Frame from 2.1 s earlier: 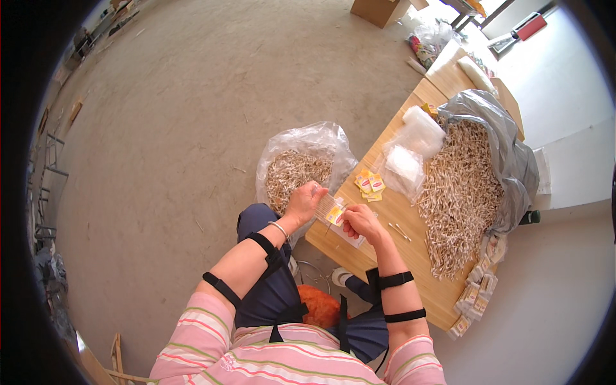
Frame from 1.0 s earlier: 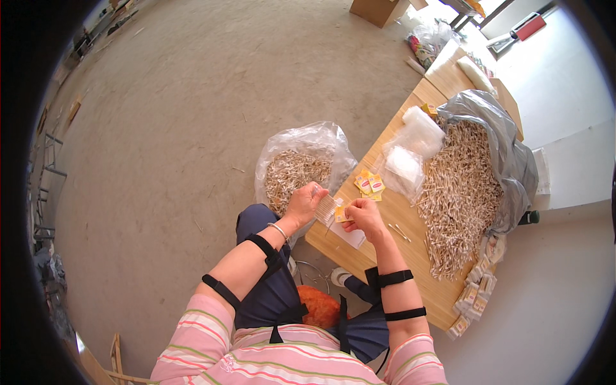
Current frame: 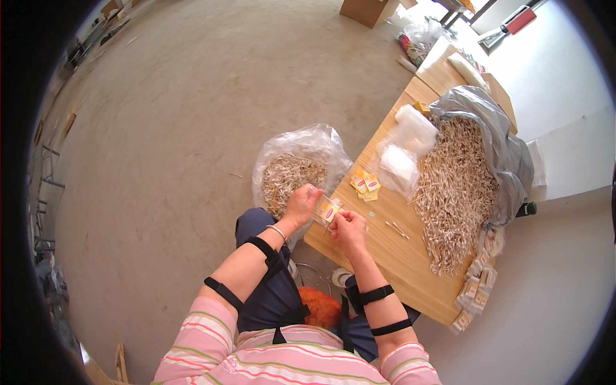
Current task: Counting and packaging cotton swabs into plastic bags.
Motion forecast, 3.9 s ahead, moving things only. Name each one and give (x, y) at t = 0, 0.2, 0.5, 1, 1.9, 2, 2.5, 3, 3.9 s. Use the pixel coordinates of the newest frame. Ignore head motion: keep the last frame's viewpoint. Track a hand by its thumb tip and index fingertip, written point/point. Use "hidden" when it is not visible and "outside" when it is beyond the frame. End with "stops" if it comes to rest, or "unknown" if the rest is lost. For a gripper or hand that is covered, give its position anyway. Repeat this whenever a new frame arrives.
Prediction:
small clear plastic bag: (325, 210) (324, 209) (323, 209) (318, 207) (319, 207) (320, 208) (318, 207) (308, 201) (317, 206)
left hand: (322, 190)/(317, 194) (323, 190)/(318, 195) (322, 190)/(316, 195) (311, 186)/(317, 190) (312, 188)/(313, 194) (312, 188)/(310, 193) (311, 188)/(308, 193) (292, 186)/(289, 174) (371, 239)/(372, 236)
right hand: (336, 212)/(336, 215) (329, 212)/(329, 213) (330, 218)/(332, 219) (319, 233)/(337, 213) (302, 235)/(333, 216) (300, 235)/(332, 217) unknown

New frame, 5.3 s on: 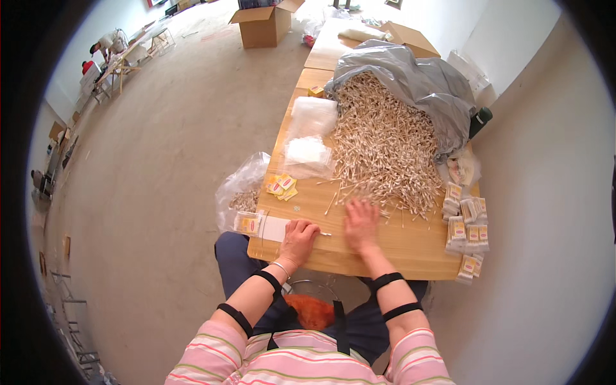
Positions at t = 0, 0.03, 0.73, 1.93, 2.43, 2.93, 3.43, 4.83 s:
bunch of cotton swabs: hidden hidden hidden (311, 223) (325, 223) stops
left hand: (317, 233)/(317, 230) (318, 233)/(317, 230) (318, 233)/(318, 230) (316, 230)/(315, 221) (310, 216)/(308, 199) (320, 223)/(320, 210) (322, 231)/(323, 216) (324, 231)/(323, 224)
right hand: (342, 219)/(344, 204) (351, 217)/(353, 203) (339, 217)/(339, 213) (320, 203)/(321, 198) (339, 222)/(344, 211) (354, 221)/(356, 217) (335, 221)/(335, 211) (361, 217)/(360, 215)

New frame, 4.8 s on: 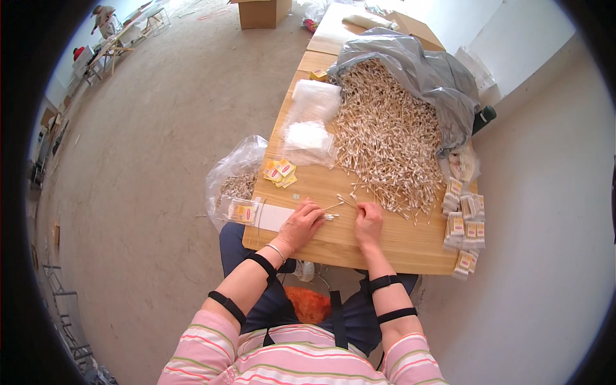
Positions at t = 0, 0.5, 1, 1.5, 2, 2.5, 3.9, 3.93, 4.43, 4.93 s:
bunch of cotton swabs: (325, 216) (320, 214) (311, 216) (323, 216) (317, 214) stops
left hand: (323, 221)/(323, 214) (321, 218)/(320, 199) (300, 202)/(304, 191) (314, 225)/(313, 196) (307, 206)/(302, 189) (304, 202)/(309, 192) (297, 199)/(308, 190) stops
right hand: (360, 207)/(360, 206) (334, 212)/(330, 205) (306, 233)/(325, 205) (337, 223)/(350, 202) (334, 211)/(338, 194) (330, 211)/(333, 195) (336, 211)/(340, 195) (339, 211)/(343, 196) (319, 223)/(332, 199) (328, 216)/(339, 196)

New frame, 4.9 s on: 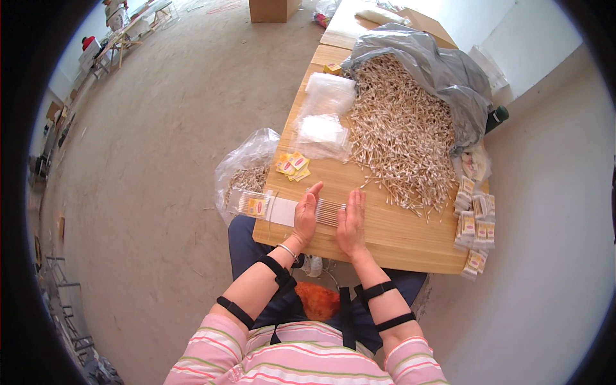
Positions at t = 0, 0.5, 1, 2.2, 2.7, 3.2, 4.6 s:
left hand: (308, 192)/(320, 184) (314, 194)/(321, 186) (328, 241)/(325, 219) (330, 236)/(326, 212) (331, 231)/(325, 207) (330, 234)/(324, 211) (320, 222)/(318, 201)
right hand: (340, 210)/(352, 191) (316, 230)/(341, 199) (322, 227)/(342, 197) unknown

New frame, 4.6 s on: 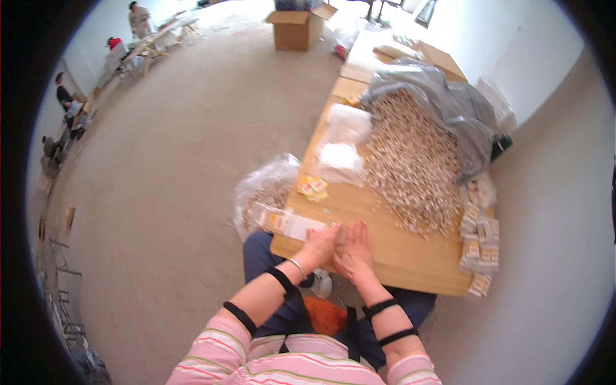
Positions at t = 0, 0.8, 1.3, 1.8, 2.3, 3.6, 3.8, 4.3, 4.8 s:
bunch of cotton swabs: (342, 237) hidden hidden hidden (308, 228) (294, 221) (294, 223) (279, 220) (272, 224)
left hand: (339, 244)/(339, 225) (350, 231)/(349, 216) (332, 220)/(336, 210) (323, 218)/(328, 209) (301, 222)/(305, 203) (279, 207)/(288, 204) (276, 203)/(287, 203) (275, 207)/(285, 202) (266, 213)/(266, 208)
right hand: (332, 251)/(354, 224) (348, 247)/(362, 227) (320, 250)/(341, 223) (316, 246)/(334, 223) (307, 246)/(331, 222) (282, 241)/(306, 218) (296, 229)/(316, 210) (291, 216)/(302, 201) (302, 212)/(303, 193)

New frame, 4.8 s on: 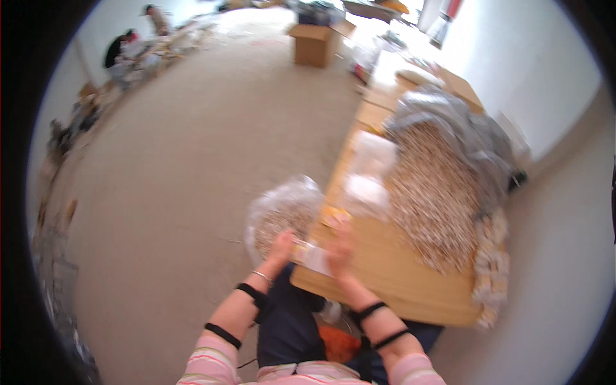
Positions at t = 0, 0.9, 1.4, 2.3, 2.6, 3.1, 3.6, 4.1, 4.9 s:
yellow label card: (299, 251) (312, 251) stops
bunch of cotton swabs: hidden (422, 250) (414, 272) (383, 277) (383, 273) (387, 270) (386, 269) (382, 271) (397, 271)
left hand: (291, 236)/(291, 230) (383, 277)/(386, 263) (383, 279)/(386, 265) (378, 278)/(380, 259) (380, 279)/(382, 260) (378, 276)/(380, 259) (382, 266)/(393, 251) (379, 272)/(378, 269) (388, 279)/(391, 270)
right hand: (331, 240)/(334, 221) (417, 231)/(428, 219) (412, 271)/(420, 258) (388, 269)/(396, 257) (403, 246)/(414, 236) (402, 269)/(401, 264) (399, 285)/(414, 270) (419, 270)/(423, 267) (411, 272)/(412, 269)

